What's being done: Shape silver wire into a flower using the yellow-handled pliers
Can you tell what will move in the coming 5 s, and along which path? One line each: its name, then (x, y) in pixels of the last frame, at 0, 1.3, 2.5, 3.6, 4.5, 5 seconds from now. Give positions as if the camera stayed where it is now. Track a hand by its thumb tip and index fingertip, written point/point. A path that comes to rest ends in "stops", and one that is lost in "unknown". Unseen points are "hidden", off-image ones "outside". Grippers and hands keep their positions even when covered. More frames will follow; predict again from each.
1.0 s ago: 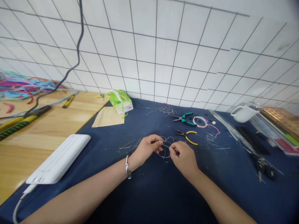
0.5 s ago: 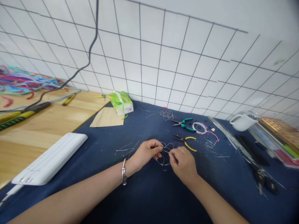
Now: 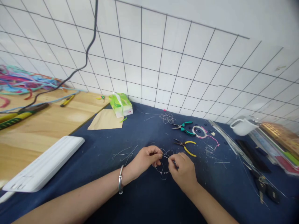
right hand: (172, 160)/(171, 165) (175, 161)/(174, 165) (171, 162)/(171, 167) (169, 161)/(170, 169) (171, 163)/(172, 170) (170, 163)/(172, 171)

